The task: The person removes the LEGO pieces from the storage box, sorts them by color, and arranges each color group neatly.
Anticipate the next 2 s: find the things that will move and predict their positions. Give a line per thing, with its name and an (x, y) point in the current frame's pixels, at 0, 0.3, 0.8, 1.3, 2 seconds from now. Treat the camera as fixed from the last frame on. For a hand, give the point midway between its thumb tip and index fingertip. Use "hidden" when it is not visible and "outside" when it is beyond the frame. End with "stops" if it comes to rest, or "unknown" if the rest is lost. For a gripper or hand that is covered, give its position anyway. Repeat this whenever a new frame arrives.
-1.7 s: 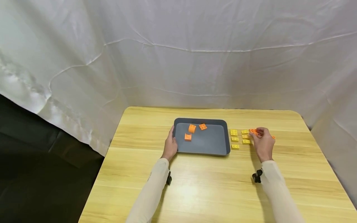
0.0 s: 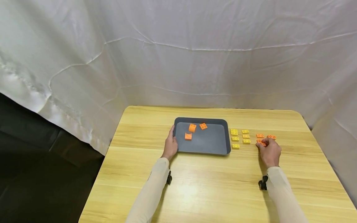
right hand: (260, 143) (260, 143) (261, 137) (254, 132) (230, 126)

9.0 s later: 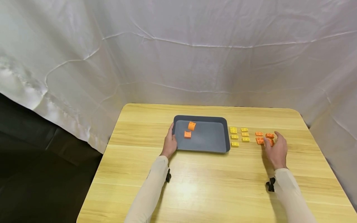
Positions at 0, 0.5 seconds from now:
right hand: (271, 135) (253, 129)

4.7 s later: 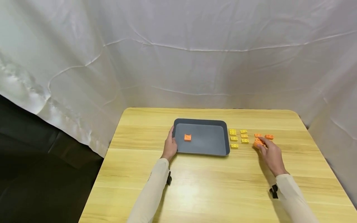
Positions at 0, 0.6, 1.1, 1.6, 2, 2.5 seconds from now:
right hand: (259, 141) (262, 147) (262, 149) (263, 149) (262, 144) (247, 138)

